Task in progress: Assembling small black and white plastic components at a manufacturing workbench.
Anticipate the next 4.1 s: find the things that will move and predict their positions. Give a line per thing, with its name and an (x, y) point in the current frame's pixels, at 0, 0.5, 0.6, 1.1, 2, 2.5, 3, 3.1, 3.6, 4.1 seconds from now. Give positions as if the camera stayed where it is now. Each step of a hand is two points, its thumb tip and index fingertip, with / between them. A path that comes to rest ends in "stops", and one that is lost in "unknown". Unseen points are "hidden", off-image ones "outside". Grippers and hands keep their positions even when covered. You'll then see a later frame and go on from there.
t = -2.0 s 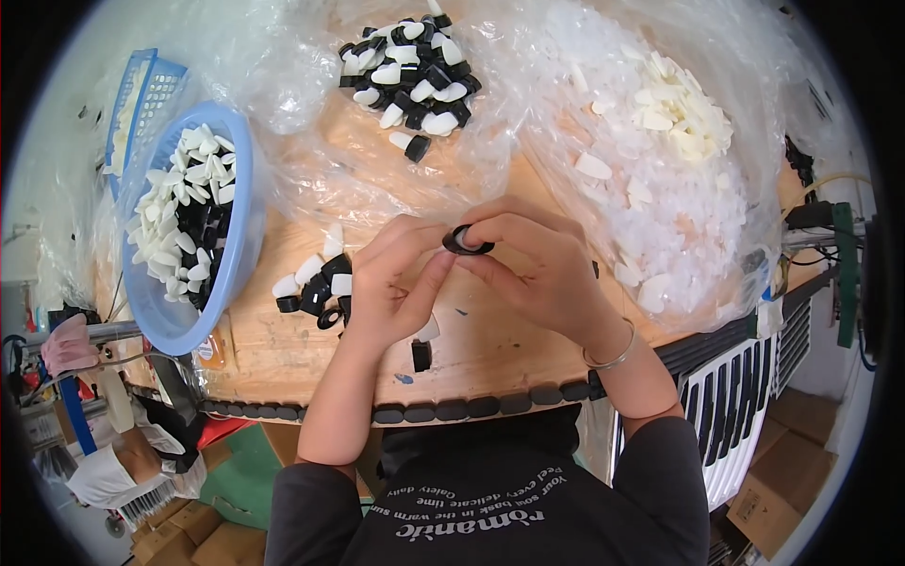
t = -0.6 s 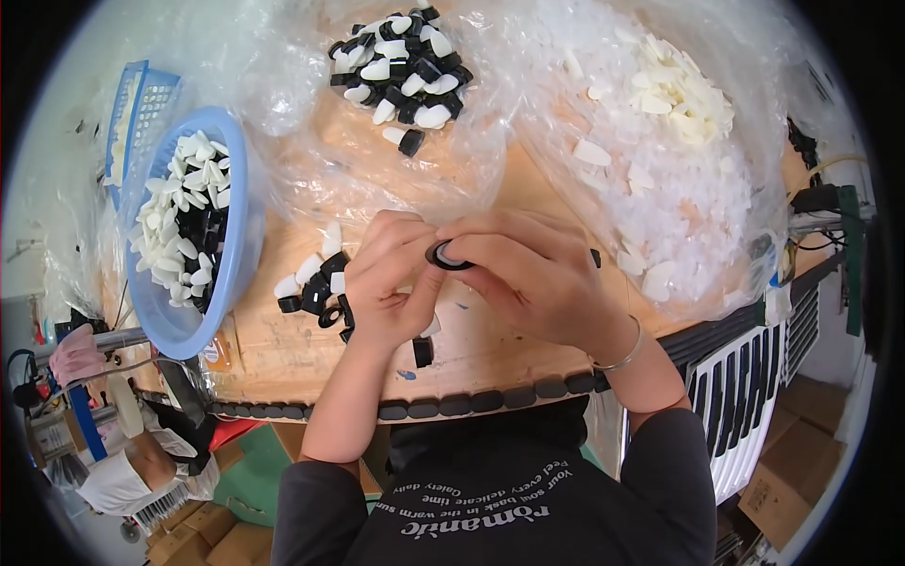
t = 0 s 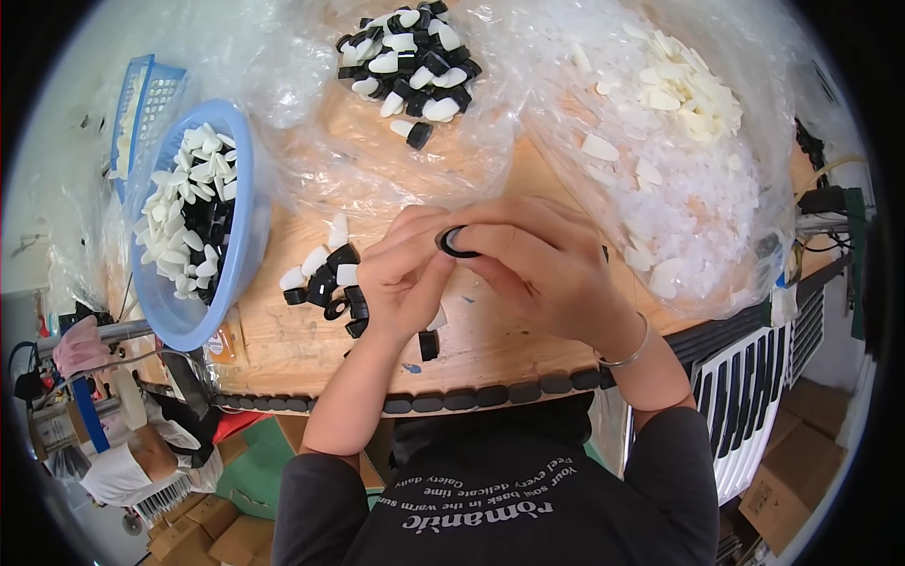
black cap with white tip: (457, 242) (460, 227) (451, 229) (393, 206) (418, 215) (431, 217) (450, 234) (455, 238) (466, 246) (459, 249)
translucent plastic insert: hidden hidden hidden hidden hidden hidden (572, 174) (504, 225) (480, 247) (461, 248)
left hand: (464, 254)/(466, 229) (448, 238)/(435, 196) (444, 240)/(432, 198) (410, 227)/(378, 181) (438, 238)/(411, 191) (446, 240)/(420, 192) (454, 241)/(428, 207) (459, 242)/(433, 213) (467, 247)/(444, 219) (467, 254)/(433, 224)
right hand: (471, 255)/(467, 238) (460, 246)/(470, 216) (457, 251)/(466, 219) (607, 119)/(605, 103) (623, 137)/(623, 127) (612, 150)/(611, 146) (577, 169)/(587, 163) (525, 221)/(541, 208) (486, 253)/(497, 251) (482, 271)/(481, 239)

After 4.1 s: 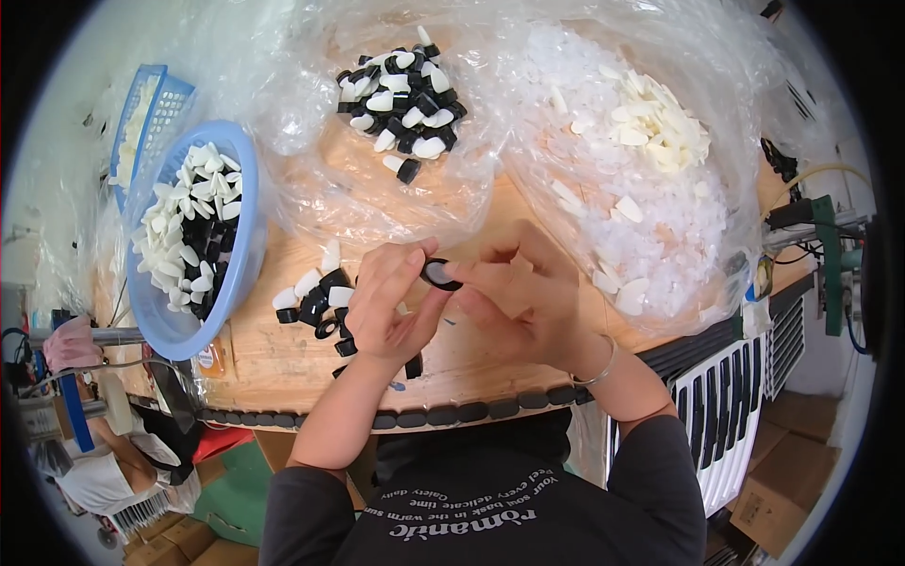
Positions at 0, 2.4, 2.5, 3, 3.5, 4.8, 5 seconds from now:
black cap with white tip: (441, 273) (444, 263) (429, 274) (389, 244) (424, 246) (467, 215) (474, 210)
left hand: (447, 279)/(419, 250) (452, 275)/(444, 235) (450, 280)/(443, 244) (420, 256)/(398, 216) (430, 257)/(415, 220) (460, 262)/(452, 221) (443, 244)/(432, 215)
right hand: (461, 292)/(461, 263) (456, 270)/(445, 256) (449, 273)/(441, 262) (583, 168)/(578, 160) (608, 163)/(606, 159) (459, 238)/(457, 226) (479, 208)/(470, 200)

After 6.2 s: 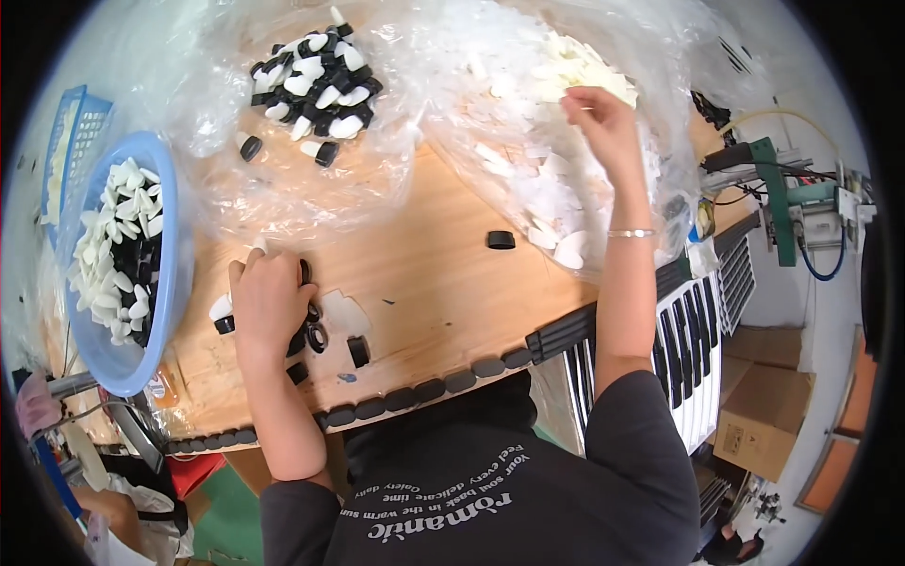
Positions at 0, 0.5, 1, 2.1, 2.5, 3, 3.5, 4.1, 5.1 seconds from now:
black oval plastic ring: hidden (358, 239) (355, 232) (363, 235) (360, 233) (365, 233) (379, 211) (380, 218) (384, 242)
white pointed plastic tip: hidden hidden hidden (377, 242) (380, 228) (384, 235) (403, 210) (396, 209) (382, 239)
left hand: (308, 289)/(292, 282) (357, 252)/(353, 231) (360, 242)/(350, 224) (369, 250)/(364, 220) (365, 251)/(362, 222) (368, 246)/(367, 217) (366, 229)/(364, 222) (366, 231)/(365, 231) (363, 246)/(367, 229)
right hand: (566, 101)/(566, 94) (527, 132)/(532, 122) (372, 244)/(359, 219) (394, 243)/(371, 229) (386, 242)/(372, 228) (382, 242)/(373, 226) (383, 221)/(371, 207) (386, 237)/(405, 175) (383, 256)/(389, 241)

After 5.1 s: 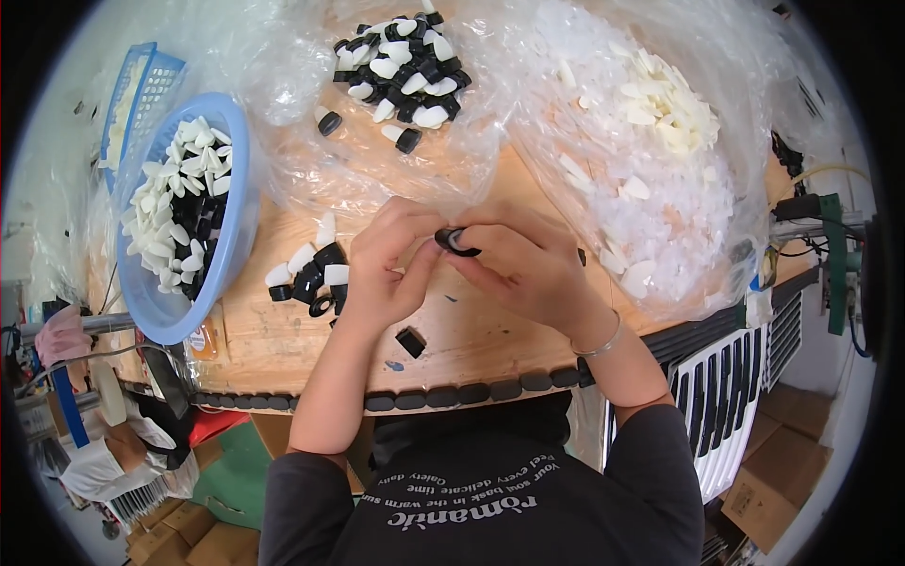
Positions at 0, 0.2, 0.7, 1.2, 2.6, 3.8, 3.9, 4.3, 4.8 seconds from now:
black oval plastic ring: (457, 242) (455, 248) (457, 234) (437, 233) (456, 227) (457, 240) (455, 232) (413, 204) (443, 216)
white pointed plastic tip: (455, 239) (452, 245) (456, 233) (436, 233) hidden hidden hidden (411, 203) hidden
left hand: (434, 242)/(441, 226) (427, 247)/(439, 230) (448, 244)/(447, 204) (429, 242)/(424, 208) (449, 239)/(445, 203) (465, 250)/(458, 208) (461, 246)/(456, 205) (418, 223)/(399, 180) (444, 232)/(429, 193)
right hand: (454, 257)/(464, 243) (455, 261)/(464, 251) (445, 252)/(467, 227) (442, 257)/(446, 239) (472, 234)/(468, 225) (452, 236)/(446, 226) (451, 231)/(444, 221) (569, 123)/(569, 119) (481, 212)/(484, 205)

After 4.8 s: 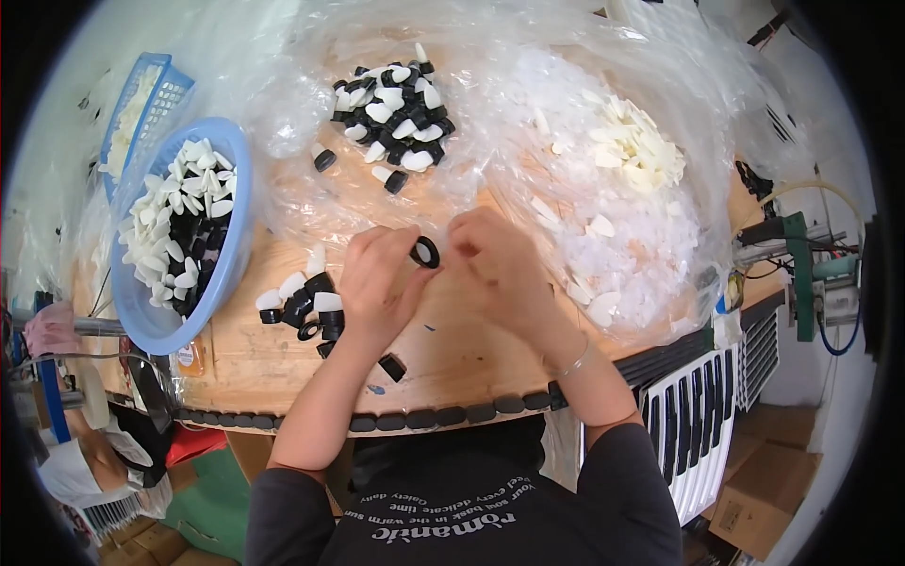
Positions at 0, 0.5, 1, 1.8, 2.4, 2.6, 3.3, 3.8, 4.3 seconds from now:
black oval plastic ring: (426, 252) (428, 258) (442, 274) (439, 263) (451, 248) (446, 211) hidden hidden hidden
white pointed plastic tip: hidden hidden hidden hidden (425, 251) (425, 217) hidden hidden hidden
black oval plastic ring: (543, 290) (543, 290) (543, 290) (543, 290) (543, 290) (543, 290) hidden hidden (448, 273)
white pointed plastic tip: hidden hidden hidden hidden hidden hidden hidden (528, 201) (455, 256)
left hand: (426, 267)/(414, 231) (423, 270)/(423, 237) (443, 286)/(439, 246) (439, 286)/(436, 240) (400, 243)/(400, 252) (396, 273)/(383, 262) (429, 284)/(434, 264) (524, 297)/(543, 284) (454, 281)/(465, 259)
right hand: (459, 249)/(462, 243) (441, 268)/(441, 263) (441, 274)/(431, 256) (440, 256)/(428, 248) (457, 245)/(446, 233) (448, 207)/(443, 189) (449, 271)/(443, 250) (537, 196)/(533, 193) (456, 256)/(452, 248)

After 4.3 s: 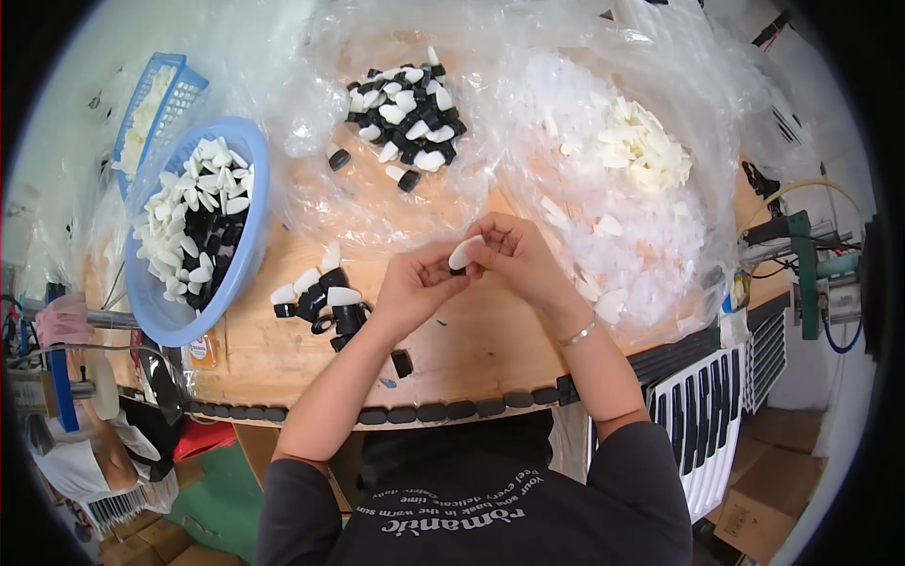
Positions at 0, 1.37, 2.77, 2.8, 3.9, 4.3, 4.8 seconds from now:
black oval plastic ring: (458, 269) (461, 232) (448, 254) (449, 253) (453, 252) (443, 245) (432, 241)
white pointed plastic tip: (465, 252) (466, 236) (446, 259) (447, 258) (449, 255) (436, 250) (420, 244)
left hand: (465, 277)/(475, 256) (444, 261)/(442, 253) (443, 266)/(438, 232) (442, 264)/(437, 231) (442, 266)/(435, 232) (437, 264)/(425, 232) (427, 260)/(411, 226)
right hand: (466, 252)/(462, 245) (461, 254)/(466, 226) (453, 272)/(465, 261) (455, 272)/(466, 261) (458, 275)/(460, 263) (447, 278)/(451, 260) (520, 223)/(529, 203)

